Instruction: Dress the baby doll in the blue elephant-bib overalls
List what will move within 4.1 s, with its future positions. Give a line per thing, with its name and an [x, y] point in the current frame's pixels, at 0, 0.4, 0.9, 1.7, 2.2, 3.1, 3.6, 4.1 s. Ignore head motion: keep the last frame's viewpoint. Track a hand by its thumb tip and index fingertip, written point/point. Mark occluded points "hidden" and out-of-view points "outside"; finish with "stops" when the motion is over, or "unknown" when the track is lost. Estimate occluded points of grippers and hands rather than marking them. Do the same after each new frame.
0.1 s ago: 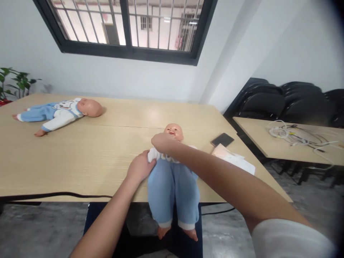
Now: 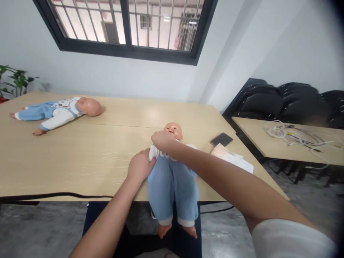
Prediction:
baby doll in white top: [173, 159] [171, 155] [175, 155] [173, 154] [174, 154] [170, 151] [171, 149] [166, 151]
blue elephant-bib overalls: hidden hidden hidden [175, 179] [175, 176] [168, 171] [166, 171] [160, 173]
left hand: [154, 157]/[152, 151] [155, 157]/[154, 148] [157, 161]/[158, 151] [149, 156]/[148, 147] [155, 166]/[157, 163] unknown

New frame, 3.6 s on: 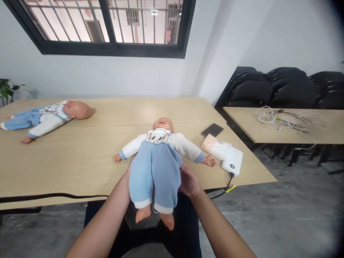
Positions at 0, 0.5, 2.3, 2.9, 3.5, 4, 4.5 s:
baby doll in white top: [159, 143] [154, 146] [155, 140] [155, 126] stops
blue elephant-bib overalls: [155, 165] [150, 168] [152, 160] [150, 139] stops
right hand: [178, 163]/[172, 160] [172, 168]/[168, 163] [162, 157]/[159, 148] [160, 137]/[158, 132] [155, 146]/[151, 136] [162, 135]/[166, 134] [160, 134]/[159, 134]

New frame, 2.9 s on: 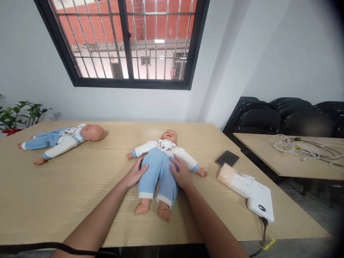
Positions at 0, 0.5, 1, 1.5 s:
left hand: [148, 163]/[148, 156] [148, 170]/[149, 158] [149, 168]/[149, 160] [152, 170]/[151, 161]
right hand: [171, 164]/[169, 158] [166, 175]/[162, 163] [173, 163]/[176, 161] [171, 161]/[169, 160]

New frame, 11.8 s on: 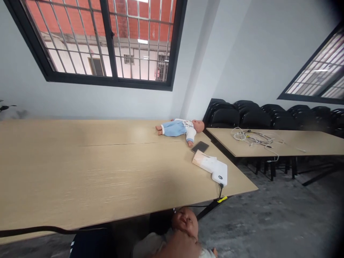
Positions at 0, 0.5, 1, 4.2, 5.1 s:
baby doll in white top: [180, 245] [182, 242] [185, 240] [177, 187] [141, 152]
blue elephant-bib overalls: hidden hidden hidden outside [139, 224]
left hand: outside/[197, 256] [168, 236]/[173, 230] [154, 241]/[154, 243] [169, 223]/[171, 210] [148, 183]/[151, 186]

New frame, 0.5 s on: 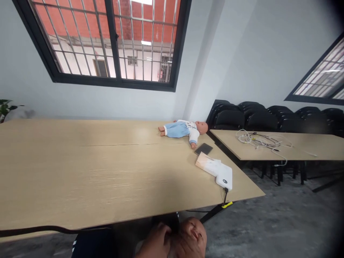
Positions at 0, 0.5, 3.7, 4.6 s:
baby doll in white top: [184, 248] [187, 246] [180, 191] [143, 154]
blue elephant-bib overalls: hidden hidden outside [141, 228]
left hand: [170, 241]/[175, 235] [155, 245]/[155, 247] [171, 229]/[174, 214] [149, 186]/[153, 188]
right hand: [176, 245]/[170, 238] [167, 234]/[168, 227] [162, 172]/[154, 161] unknown

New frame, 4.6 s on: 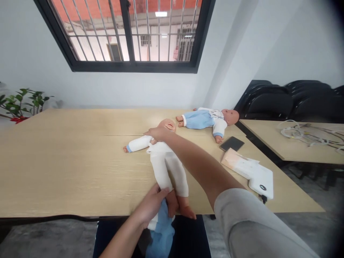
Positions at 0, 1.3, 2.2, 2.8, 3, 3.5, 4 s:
baby doll in white top: [162, 150] [172, 188] [172, 188] [165, 130] stops
blue elephant-bib overalls: [161, 231] [174, 156] [168, 189] [166, 154] [167, 158] [183, 220] [173, 210]
left hand: [170, 186]/[173, 188] [131, 120]/[121, 121] [148, 187]/[143, 174] [158, 145]/[153, 142] [154, 149]/[151, 147] [158, 191]/[156, 193] [164, 195]/[155, 199]

